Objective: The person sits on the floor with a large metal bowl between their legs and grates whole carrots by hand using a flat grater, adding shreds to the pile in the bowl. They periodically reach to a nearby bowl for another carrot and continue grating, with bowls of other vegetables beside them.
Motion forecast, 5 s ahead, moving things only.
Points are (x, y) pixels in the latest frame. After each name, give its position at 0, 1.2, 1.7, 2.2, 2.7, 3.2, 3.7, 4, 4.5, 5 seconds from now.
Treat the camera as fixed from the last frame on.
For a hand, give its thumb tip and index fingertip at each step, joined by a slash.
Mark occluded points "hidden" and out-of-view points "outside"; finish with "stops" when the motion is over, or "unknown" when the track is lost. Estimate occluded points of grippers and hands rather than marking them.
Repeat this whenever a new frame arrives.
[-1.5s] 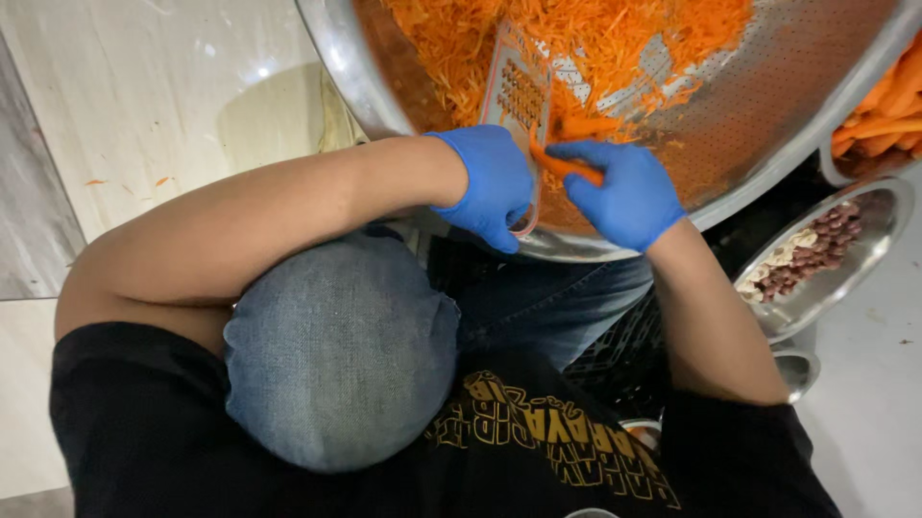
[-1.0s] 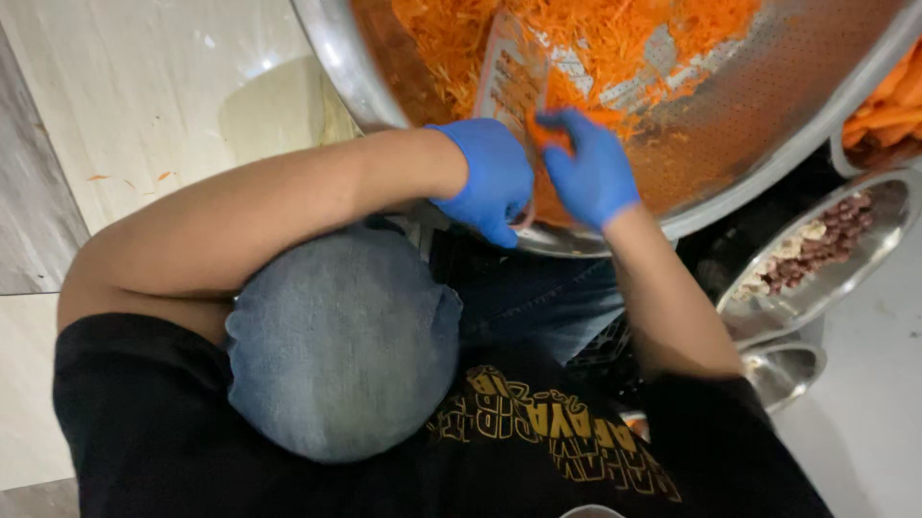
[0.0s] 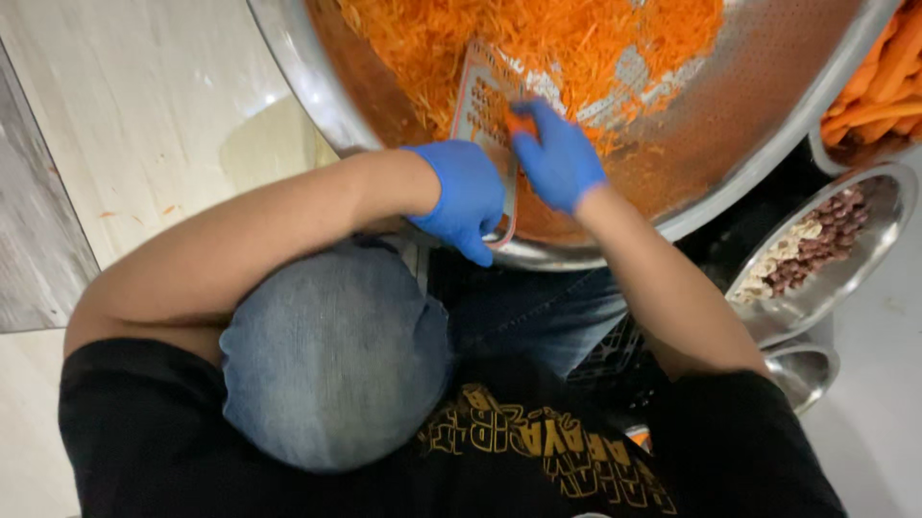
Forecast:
flat metal grater with pink rim: (486, 129) (498, 126) (501, 133) (507, 136) (508, 133) (523, 124) (526, 118) (533, 117) (523, 116) (533, 112)
peeled carrot piece: (520, 125) (527, 134) (529, 184) (534, 111) (538, 142) (533, 156) (544, 101) (550, 168) hidden hidden
left hand: (481, 264)/(464, 235) (491, 261)/(465, 231) (497, 268)/(471, 238) (501, 269)/(476, 238) (500, 269)/(485, 235) (517, 266)/(502, 231) (524, 259)/(507, 224) (526, 261)/(514, 226) (525, 262)/(501, 232) (526, 253)/(510, 221)
right hand: (518, 140)/(519, 112) (521, 144)/(525, 120) (516, 161)/(522, 143) (530, 128)/(541, 108) (529, 137)/(535, 123) (534, 150)/(538, 135) (552, 114)/(555, 107) (545, 160)/(559, 146) (541, 112)/(552, 103) (555, 84)/(568, 78)

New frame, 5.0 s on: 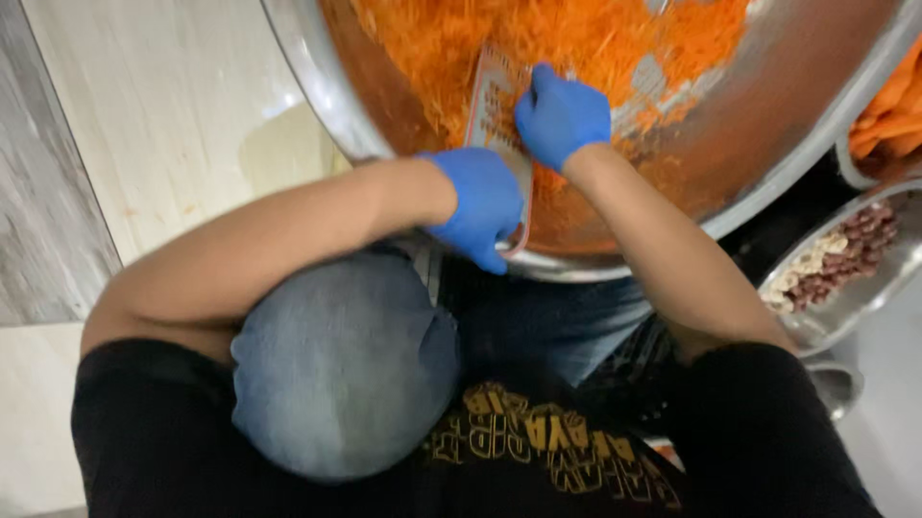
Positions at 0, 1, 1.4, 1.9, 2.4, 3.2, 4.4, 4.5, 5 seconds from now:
flat metal grater with pink rim: (498, 135) (503, 137) (504, 129) (502, 126) (511, 121) (515, 126) (519, 123) (522, 127) (519, 134)
left hand: (493, 266)/(481, 236) (494, 274)/(483, 244) (503, 266)/(494, 241) (509, 264)/(492, 247) (515, 265)/(500, 244) (516, 262)/(504, 242) (517, 262)/(507, 241) (518, 263)/(509, 245) (517, 269)/(509, 251)
right hand: (526, 105)/(540, 99) (528, 125)/(546, 126) (525, 154)/(541, 153) (520, 130)/(539, 127) (541, 99)/(559, 94) (547, 89)/(565, 85) (528, 134)/(541, 128) (528, 139)/(539, 132) (541, 103)/(550, 109)

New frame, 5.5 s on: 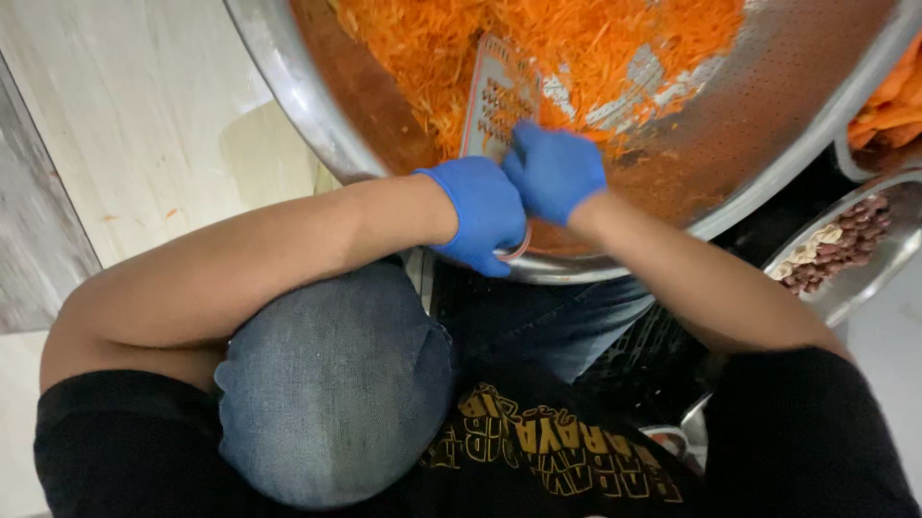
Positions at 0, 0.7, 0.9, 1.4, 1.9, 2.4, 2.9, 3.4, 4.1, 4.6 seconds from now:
flat metal grater with pink rim: (497, 129) (499, 130) (501, 93) (452, 124) (480, 157) (491, 173) (497, 185) (496, 176) (486, 176) (488, 183)
peeled carrot piece: hidden hidden (584, 60) (486, 183) (601, 154) (519, 178) hidden hidden hidden hidden
left hand: (498, 271)/(490, 246) (492, 265)/(478, 241) (487, 154)/(460, 140) (391, 201)/(363, 197) (484, 269)/(461, 249) (481, 284)/(470, 268) (481, 292)/(471, 275) (478, 293)/(468, 274) (473, 291)/(458, 272) (464, 287)/(452, 271)
right hand: (511, 141)/(522, 135) (529, 62)/(547, 67) (568, 41)/(577, 46) (490, 192)/(474, 171) (579, 144)/(587, 137) (516, 182)/(537, 171) (521, 160)/(534, 166) (516, 192)/(527, 188) (503, 178)/(512, 181) (509, 155)/(515, 165)

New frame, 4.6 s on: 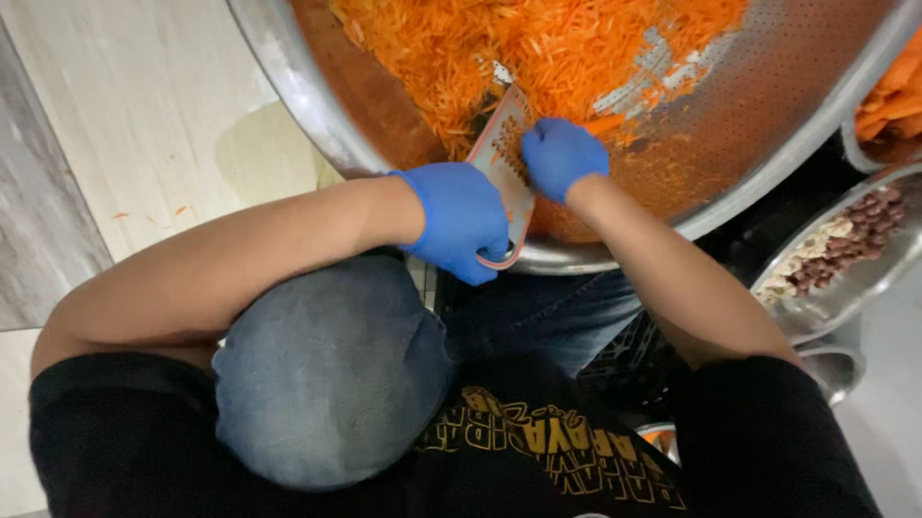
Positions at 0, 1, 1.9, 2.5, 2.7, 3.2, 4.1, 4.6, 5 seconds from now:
flat metal grater with pink rim: (504, 164) (510, 169) (494, 139) (492, 148) (487, 148) (489, 144) (492, 133) (483, 114) (477, 126)
left hand: (480, 269)/(468, 255) (489, 271)/(476, 255) (497, 269)/(490, 247) (497, 263)/(486, 243) (498, 266)/(489, 248) (496, 259)/(484, 239) (490, 252)/(478, 232) (487, 252)/(478, 235) (489, 254)/(482, 239)
right hand: (523, 139)/(529, 150) (538, 136)/(546, 146) (505, 143)/(517, 154) (510, 96)/(520, 110) (505, 109)/(512, 119) (509, 97)/(512, 105) (513, 71)/(520, 92) (491, 110)/(503, 120) (493, 106)/(500, 117)

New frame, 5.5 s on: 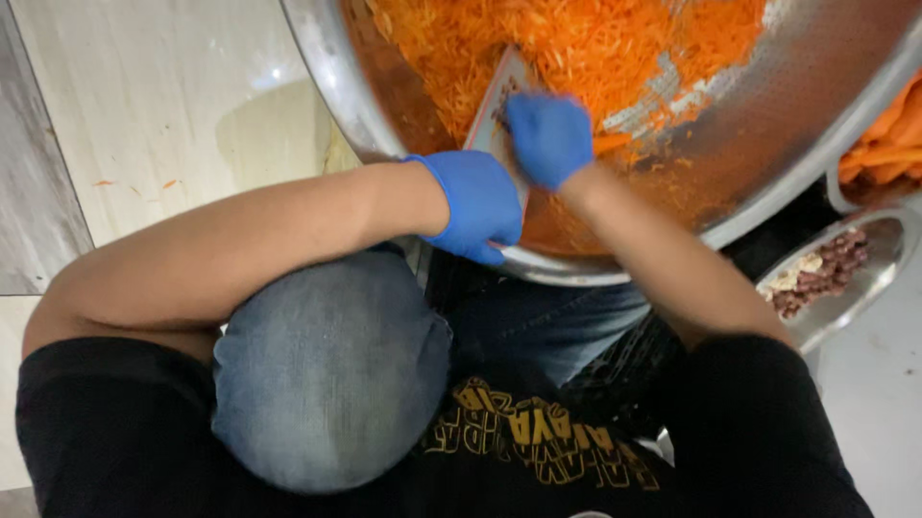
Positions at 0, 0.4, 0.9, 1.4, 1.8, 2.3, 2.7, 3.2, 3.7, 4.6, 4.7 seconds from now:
flat metal grater with pink rim: (496, 132) (496, 124) (499, 133) (500, 121) (492, 131) (489, 123) (490, 115) (487, 128) (503, 122) (464, 87) (464, 81)
left hand: (491, 257)/(482, 239) (493, 258)/(482, 239) (490, 255)/(480, 238) (491, 259)/(483, 243) (494, 255)/(482, 238) (487, 252)/(479, 235) (490, 252)/(481, 235) (489, 258)/(479, 239) (487, 241)/(476, 218) (476, 177)/(453, 154) (500, 165)/(481, 144)
right hand: (507, 116)/(517, 120) (496, 123)/(509, 135) (511, 87)/(519, 106) (496, 118)/(508, 131) (501, 116)/(506, 121) (499, 115)/(512, 126) (494, 116)/(500, 124) (496, 109)/(508, 112) (511, 45)/(528, 54) (639, 98)/(649, 98) (631, 107)/(644, 114)

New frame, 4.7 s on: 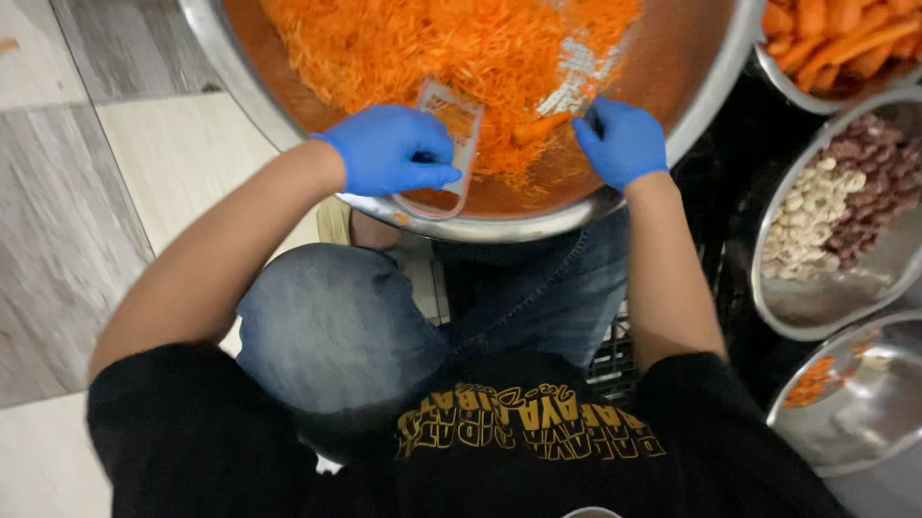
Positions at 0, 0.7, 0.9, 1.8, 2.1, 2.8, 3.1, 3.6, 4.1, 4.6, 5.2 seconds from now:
flat metal grater with pink rim: (442, 144) (433, 138) (433, 138) (464, 157) (494, 178) (506, 202) (510, 203) (508, 205) (511, 209) stops
slim peeled carrot piece: (540, 129) (540, 129) (540, 129) (558, 117) (520, 192) (520, 188) (526, 213) (525, 211) (524, 203) (524, 189) (521, 180)
left hand: (463, 183)/(450, 175) outside outside/(750, 497) (421, 227)/(443, 182) (469, 255)/(471, 224) (487, 279)/(481, 250) (490, 283)/(477, 256) (490, 283)/(483, 256) (490, 287)/(480, 259) stops
right hand: (582, 118)/(597, 120) (581, 105)/(595, 108) (577, 100)/(582, 97) (559, 145)/(551, 105) (534, 201)/(524, 173) (530, 204)/(531, 174) (538, 220)/(533, 193) (539, 216)/(532, 194) (539, 208)/(536, 189) (536, 198)/(537, 178) (531, 193)/(538, 172)

